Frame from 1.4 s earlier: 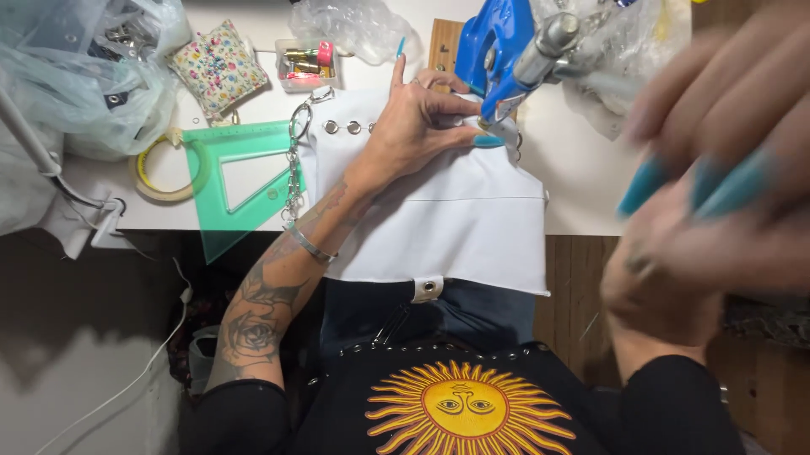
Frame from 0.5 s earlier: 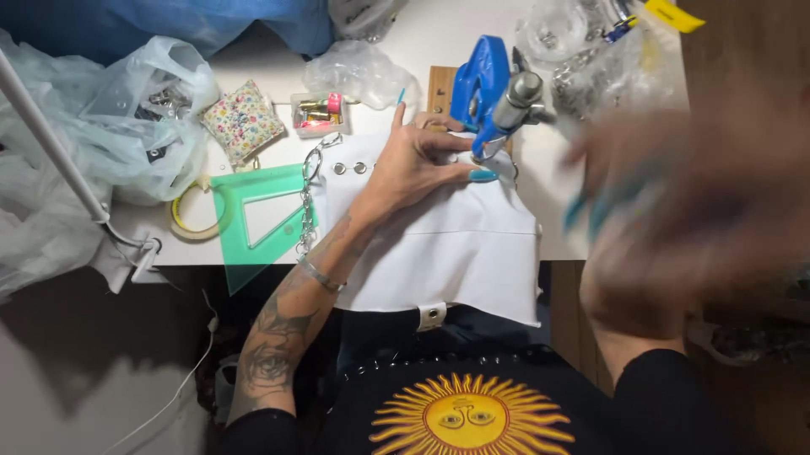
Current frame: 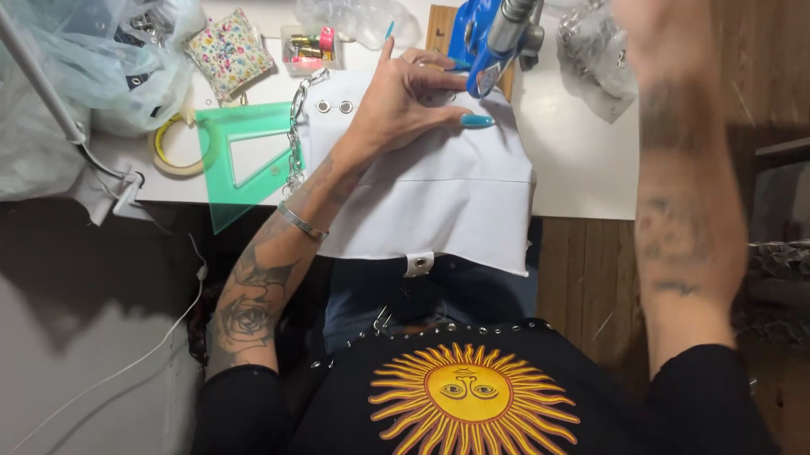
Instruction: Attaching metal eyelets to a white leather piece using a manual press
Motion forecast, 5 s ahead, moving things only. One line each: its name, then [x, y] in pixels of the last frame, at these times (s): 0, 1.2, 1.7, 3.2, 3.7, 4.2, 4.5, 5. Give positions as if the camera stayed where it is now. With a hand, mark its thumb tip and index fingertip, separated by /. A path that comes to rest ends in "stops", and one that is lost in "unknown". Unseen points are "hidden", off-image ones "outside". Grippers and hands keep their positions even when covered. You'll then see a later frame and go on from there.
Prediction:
white leather bag with eyelets and chain: [424, 183] [414, 173] [416, 172] [407, 174] [409, 174] [403, 171] [396, 169] [402, 177]
blue manual lever press on wooden base: hidden [483, 25] [483, 25] [484, 40] [474, 27] [457, 2] outside [472, 21]
left hand: [475, 121]/[471, 85] [443, 111]/[449, 83] [436, 103]/[452, 64] [452, 103]/[464, 78] [454, 105]/[467, 76] [451, 105]/[464, 77] [445, 101]/[459, 75] [444, 107]/[460, 77]

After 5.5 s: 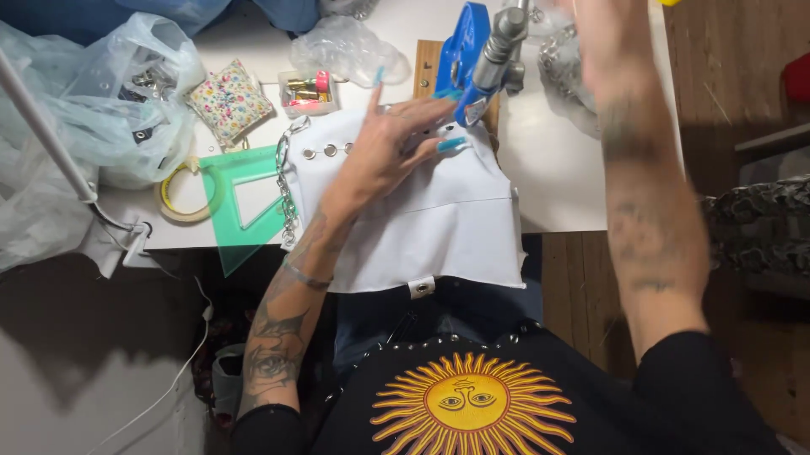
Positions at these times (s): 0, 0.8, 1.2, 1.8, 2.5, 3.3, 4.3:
white leather bag with eyelets and chain: [413, 209] [443, 234] [439, 278] [469, 376] [450, 342] [452, 200] [446, 201]
blue manual lever press on wooden base: [476, 66] [456, 91] stops
left hand: [445, 142]/[453, 105] [438, 239]/[443, 224] [437, 263]/[444, 232] [484, 395]/[450, 338] [441, 284]/[442, 231] [425, 115]/[414, 68] [454, 197]/[476, 167]
right hand: [598, 80]/[584, 107] [514, 202]/[499, 214] [482, 243]/[482, 241] [513, 319]/[515, 321] [504, 300]/[498, 278] [488, 118]/[512, 143] [477, 101]/[458, 101]

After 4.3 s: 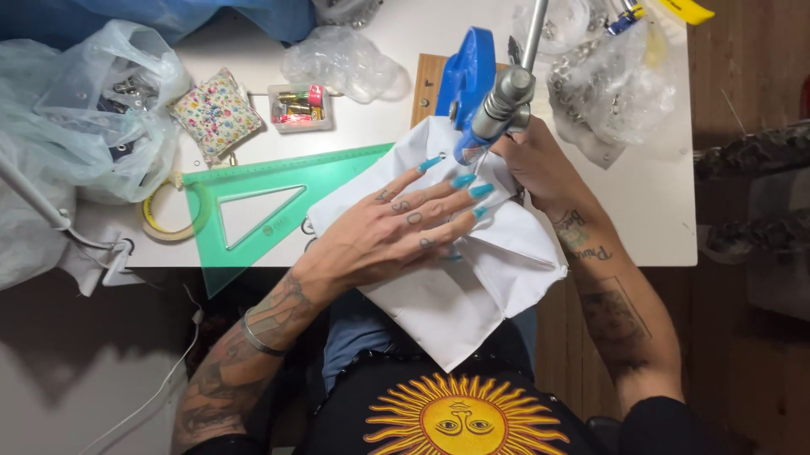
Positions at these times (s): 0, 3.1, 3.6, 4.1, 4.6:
white leather bag with eyelets and chain: [443, 246] [451, 251] [439, 243] [455, 253] [456, 259]
blue manual lever press on wooden base: [478, 95] [453, 115] [452, 85] [446, 103] [491, 185]
left hand: [451, 249]/[477, 218] [459, 169]/[459, 145] [455, 167]/[454, 143] [455, 170]/[449, 142] [454, 184]/[408, 109]
right hand: [481, 136]/[461, 133] [641, 220]/[683, 280] [540, 360]/[554, 360] [721, 110]/outside [590, 51]/[572, 31]

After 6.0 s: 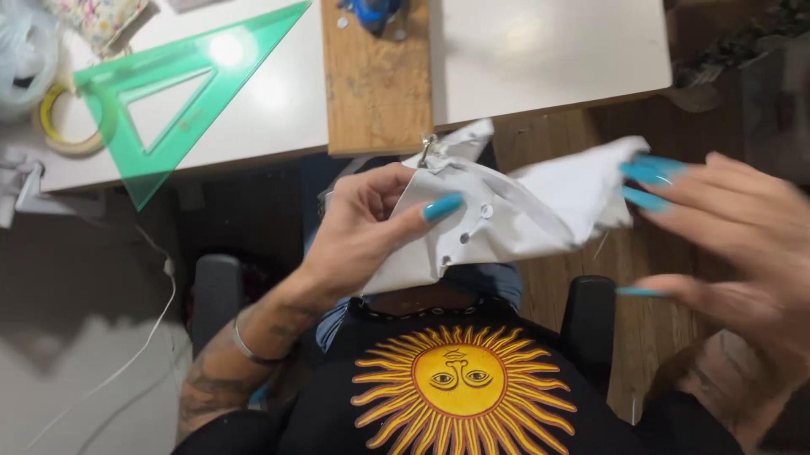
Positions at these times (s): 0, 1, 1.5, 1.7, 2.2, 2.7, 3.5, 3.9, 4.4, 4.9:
white leather bag with eyelets and chain: [481, 215] [488, 196] [677, 259] [673, 282] outside [496, 301] [467, 169] [464, 174] [470, 178] [465, 173]
left hand: [443, 207]/[449, 195] [456, 212]/[461, 178] [736, 411]/[746, 276] outside/[682, 405] outside [398, 279]/[391, 267] [394, 189]/[373, 185] [390, 190]/[374, 187] [397, 193]/[377, 194] [393, 193]/[376, 194]
right hand: [624, 286]/[636, 220] [722, 201]/[737, 200] [594, 365]/[736, 341] [715, 355]/[780, 327] outside [519, 227]/[499, 220] outside outside outside outside

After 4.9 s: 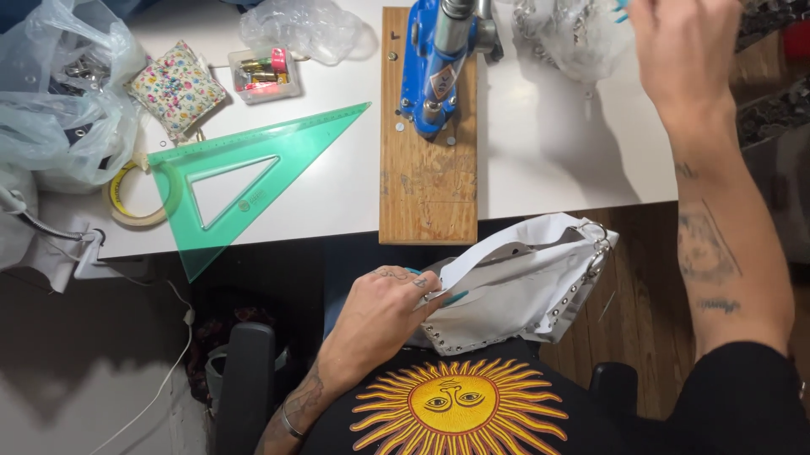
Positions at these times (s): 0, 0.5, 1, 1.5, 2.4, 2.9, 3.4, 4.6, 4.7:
white leather bag with eyelets and chain: [519, 284] [515, 292] [512, 290] [509, 289] [508, 292] [504, 321] [538, 398] [505, 447] [507, 452]
small metal eyelet: hidden [515, 84] [438, 119] [462, 102] [416, 117] hidden hidden hidden hidden
left hand: [449, 297]/[431, 294] [453, 302]/[432, 302] [451, 303]/[429, 300] [447, 304]/[427, 301] [449, 308]/[426, 306] [463, 310]/[450, 297] [446, 385]/[431, 342] [372, 407]/[367, 398] [376, 397]/[370, 389]
right hand: outside/[660, 19] [525, 83]/[520, 76] [452, 113]/[460, 107] [474, 113]/[483, 80] [426, 119]/[442, 83] [497, 298]/[473, 258] [539, 314]/[541, 304] [467, 367]/[457, 335] [478, 365]/[476, 345]

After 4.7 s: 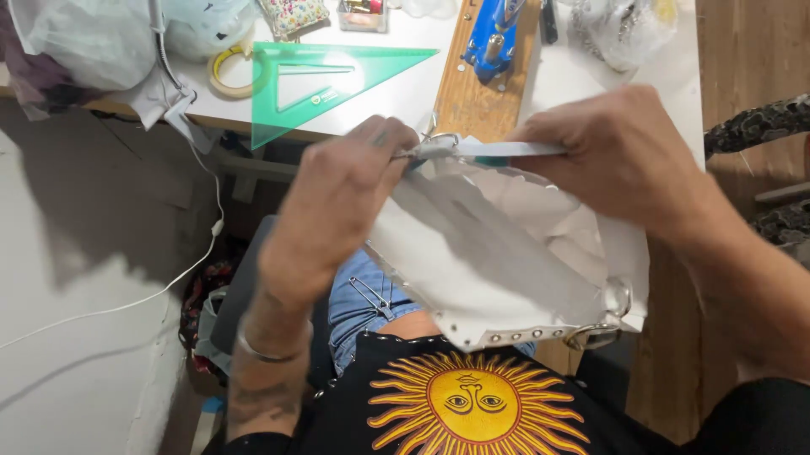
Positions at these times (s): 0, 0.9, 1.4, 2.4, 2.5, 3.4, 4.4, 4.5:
white leather bag with eyelets and chain: [509, 243] [497, 164] [492, 142] [499, 111] [501, 109] [505, 73] [503, 97] [501, 98]
left hand: [413, 157]/[409, 149] [456, 129]/[443, 86] [469, 24]/[461, 50] outside outside outside outside outside
right hand: [499, 163]/[501, 146] [496, 91]/[505, 91] [521, 40]/[526, 59] [520, 8]/[538, 20] [520, 10]/[539, 20] [544, 59]/[515, 9] outside outside

